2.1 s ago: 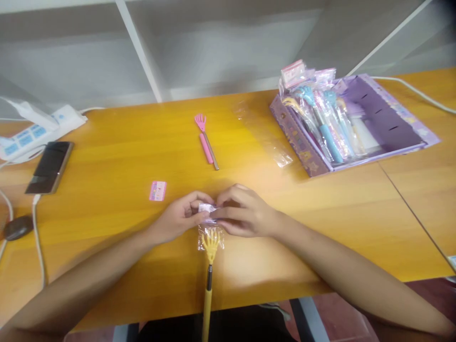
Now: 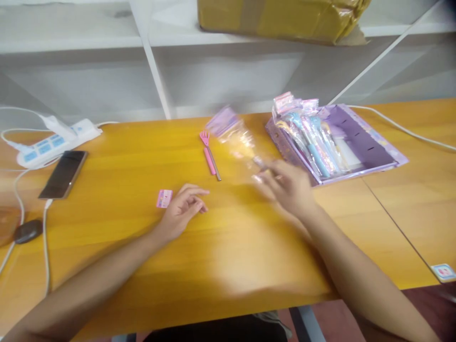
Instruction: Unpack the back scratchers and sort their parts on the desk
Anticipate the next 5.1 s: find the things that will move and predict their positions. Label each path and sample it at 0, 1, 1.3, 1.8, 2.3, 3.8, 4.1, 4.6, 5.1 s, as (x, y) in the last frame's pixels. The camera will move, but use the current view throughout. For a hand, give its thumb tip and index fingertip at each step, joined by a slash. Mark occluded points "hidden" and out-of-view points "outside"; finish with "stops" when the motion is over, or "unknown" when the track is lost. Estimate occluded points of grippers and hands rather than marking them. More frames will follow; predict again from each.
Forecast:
yellow back scratcher in clear bag: (249, 155) (311, 129) (316, 137) (325, 137) stops
pink claw with telescopic metal rod: (209, 152) (209, 152) (209, 152) (209, 152) (206, 161) (242, 163) (240, 163) (252, 161) (257, 160)
pink back scratcher handle: (209, 161) (209, 161) (209, 161) (209, 161) (216, 163) (199, 188) (206, 193) (204, 191) (209, 199)
left hand: (202, 203)/(207, 197) (205, 211)/(210, 219) (206, 213)/(211, 221) (205, 214)/(210, 223) (206, 217)/(211, 226) (196, 195)/(197, 207) (198, 199)/(200, 210) (199, 199)/(203, 209) (204, 207)/(206, 214)
right hand: (260, 175)/(257, 172) (318, 137)/(317, 127) (320, 144)/(324, 144) (255, 142)/(249, 134) (219, 168)/(216, 167) (243, 149)/(233, 163) (241, 149)/(233, 163) (253, 149)/(243, 165) (255, 150)/(245, 167)

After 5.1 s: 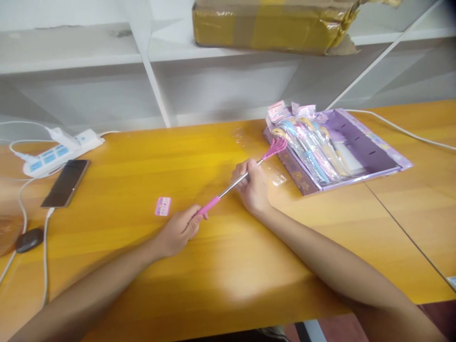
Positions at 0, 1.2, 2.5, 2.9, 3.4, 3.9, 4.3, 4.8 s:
pink claw with telescopic metal rod: (254, 167) (254, 172) (245, 195) (244, 197) (244, 189) (216, 226) (259, 213) (415, 272)
pink back scratcher handle: (207, 207) (207, 207) (211, 214) (211, 214) (209, 208) (157, 228) (149, 219) (162, 224)
left hand: (202, 215)/(205, 222) (202, 216)/(203, 223) (204, 220)/(207, 226) (205, 221)/(208, 226) (205, 215)/(208, 220) (197, 214)/(187, 230) (188, 204)/(172, 221) (200, 218)/(180, 232)
right hand: (251, 158)/(243, 174) (265, 143)/(258, 166) (250, 172)/(240, 195) (250, 176)/(240, 198) (245, 172)/(237, 192) (209, 213)/(214, 236) (297, 195)/(306, 219) outside

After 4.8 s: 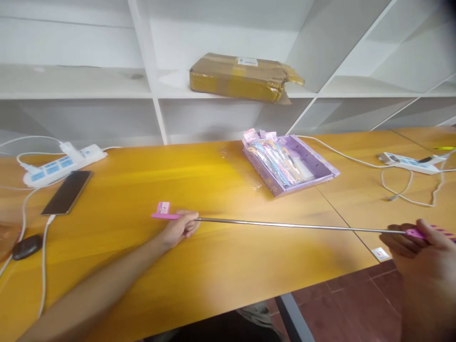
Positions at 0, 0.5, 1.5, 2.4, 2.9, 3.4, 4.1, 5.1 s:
pink claw with telescopic metal rod: (328, 228) (302, 226) (214, 223) (302, 244) (350, 274) (316, 243) (256, 204) (209, 212)
pink back scratcher handle: (168, 217) (177, 214) (176, 224) (180, 221) (185, 224) (170, 212) (169, 220) (169, 217)
left hand: (197, 213)/(181, 227) (186, 206)/(173, 218) (189, 215)/(179, 230) (192, 215)/(178, 227) (193, 217)/(178, 229) (184, 207)/(174, 218) (184, 210)/(177, 224) (184, 203)/(181, 224)
right hand: (395, 223)/(431, 235) (370, 223)/(388, 237) (215, 210)/(215, 229) (367, 237)/(372, 259) unknown

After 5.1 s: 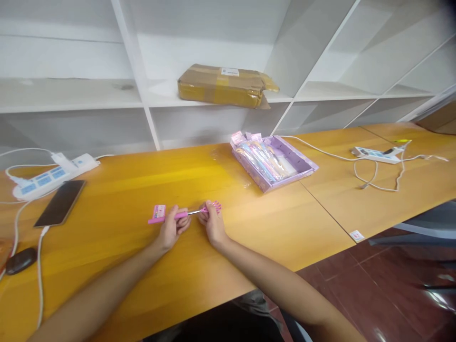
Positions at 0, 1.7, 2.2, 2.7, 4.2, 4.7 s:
pink claw with telescopic metal rod: (204, 210) (307, 229) (296, 227) (267, 211) (214, 202) (199, 193)
pink back scratcher handle: (167, 218) (182, 224) (176, 221) (172, 224) (188, 224) (188, 226)
left hand: (180, 204)/(179, 224) (195, 217)/(182, 231) (191, 214)/(179, 228) (189, 213)/(179, 228) (196, 209)/(200, 222) (194, 208)/(196, 213)

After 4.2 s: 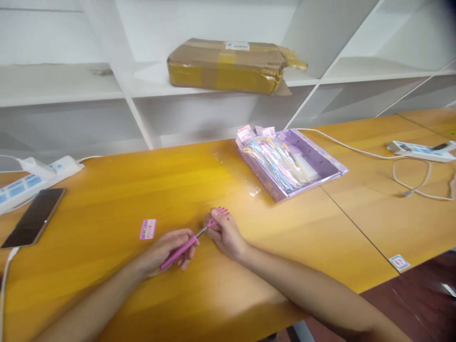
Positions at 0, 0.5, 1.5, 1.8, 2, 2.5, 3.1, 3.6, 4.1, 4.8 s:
pink claw with telescopic metal rod: (212, 222) (195, 208) (196, 214) (196, 214) (194, 213) (217, 201) (190, 247) (196, 236) stops
pink back scratcher handle: (179, 253) (180, 253) (180, 257) (178, 254) (178, 257) (199, 225) (218, 261) (225, 250) (228, 254) (227, 259)
clear plastic bag: (236, 174) (236, 174) (165, 204) (160, 213) (158, 213) (141, 212) (124, 214) (135, 212) (153, 207) (149, 195)
left hand: (189, 232)/(195, 247) (187, 229)/(191, 234) (196, 245)/(197, 238) (196, 242)/(191, 244) (198, 246)/(194, 250) (196, 249)/(194, 256) (166, 222)/(168, 230) (170, 222)/(172, 226) (185, 232)/(185, 226) (191, 238)/(192, 232)
right hand: (212, 210)/(220, 224) (214, 207)/(214, 205) (201, 234)/(197, 231) (210, 221)/(208, 219) (195, 230)/(194, 222) (213, 207)/(212, 209) (199, 254)/(197, 266) (203, 239)/(204, 254) (203, 245)/(197, 214) (203, 258)/(200, 211)

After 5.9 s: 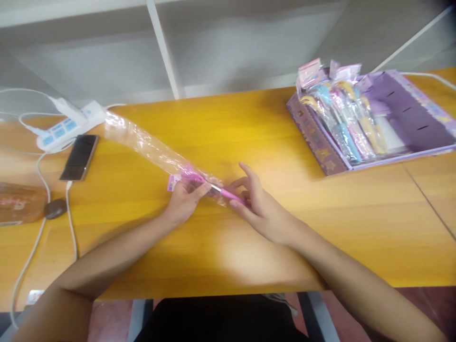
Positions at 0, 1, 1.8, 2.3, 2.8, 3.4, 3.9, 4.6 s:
pink claw with telescopic metal rod: (201, 181) (183, 178) (171, 156) (178, 158) (175, 162) (173, 161) (181, 161) (186, 161)
pink back scratcher handle: (234, 198) (222, 185) (200, 184) (208, 192) (210, 194) (212, 194) (212, 196) (218, 203)
clear plastic bag: (162, 156) (176, 175) (183, 166) (178, 158) (177, 164) (178, 166) (184, 165) (189, 167)
left hand: (212, 183)/(210, 184) (204, 177)/(204, 178) (215, 186)/(212, 191) (217, 198)/(220, 211) (224, 216)/(226, 208) (223, 210)/(225, 203) (229, 213)/(226, 211) (226, 219)/(226, 219)
right hand: (232, 200)/(236, 164) (238, 192)/(237, 188) (228, 217)/(225, 202) (223, 209)/(223, 203) (222, 209)/(228, 198) (230, 201)/(232, 191) (225, 205)/(233, 209) (233, 201)/(237, 214)

